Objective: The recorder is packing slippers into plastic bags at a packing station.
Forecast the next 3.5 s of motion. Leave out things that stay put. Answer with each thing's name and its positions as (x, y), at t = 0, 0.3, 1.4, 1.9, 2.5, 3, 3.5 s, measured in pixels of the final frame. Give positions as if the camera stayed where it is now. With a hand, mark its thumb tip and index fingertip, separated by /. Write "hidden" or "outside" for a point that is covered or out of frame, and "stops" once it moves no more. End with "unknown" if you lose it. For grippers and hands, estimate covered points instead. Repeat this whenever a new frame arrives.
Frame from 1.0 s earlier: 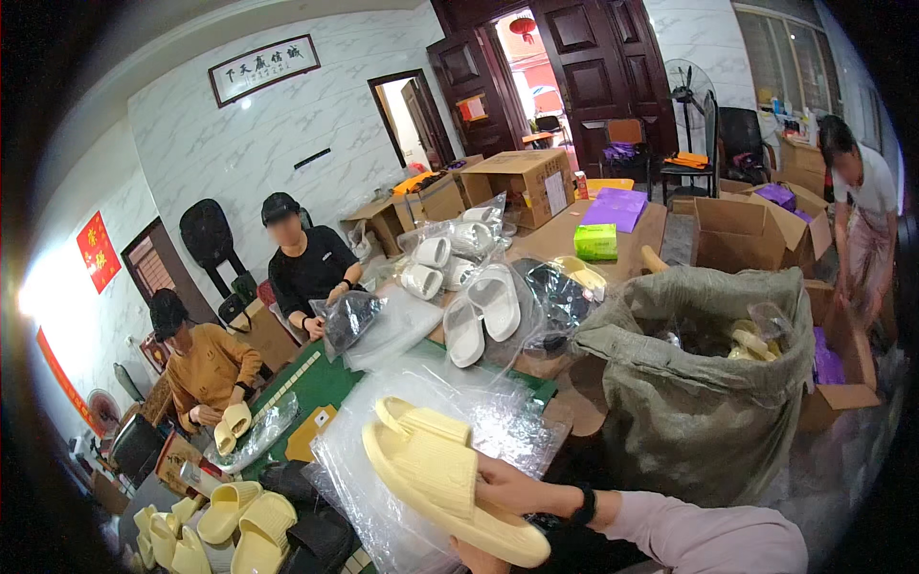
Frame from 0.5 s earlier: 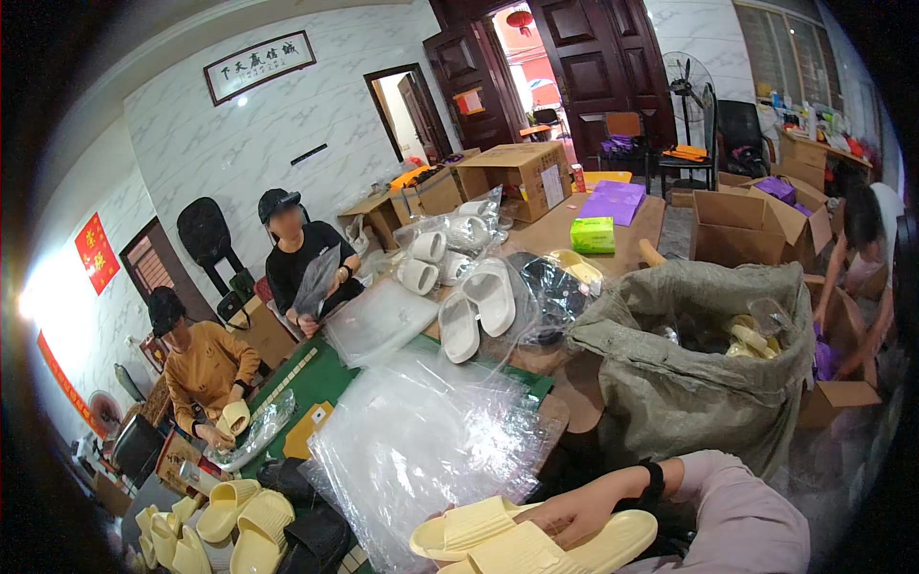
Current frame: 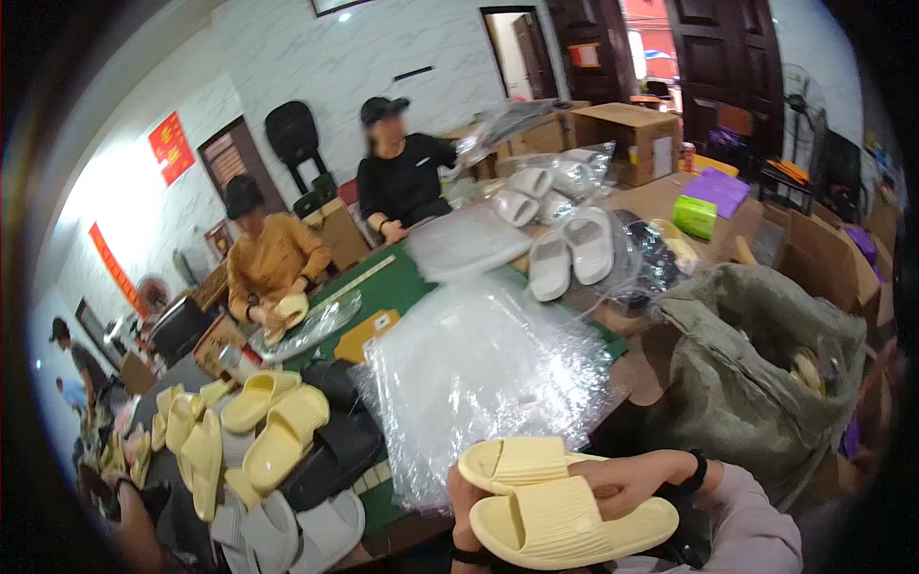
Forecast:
pair of yellow slippers: (557, 502) (557, 503) (566, 448) (525, 382) (503, 383) (491, 381) (482, 391)
clear plastic bag: (485, 376) (485, 376) (485, 376) (505, 388) (498, 379) (494, 383) (487, 387)
left hand: (507, 460)/(496, 439) (507, 470)/(493, 448) (492, 457)/(491, 438) (547, 477)/(550, 460) (523, 464)/(526, 451) (538, 462)/(538, 451) (506, 456)/(509, 450)
right hand: (588, 519)/(548, 505) (589, 523)/(555, 508) (565, 473)/(576, 456) (523, 414)/(527, 398) (525, 432)/(511, 405) (533, 447)/(510, 414) (521, 485)/(520, 428)

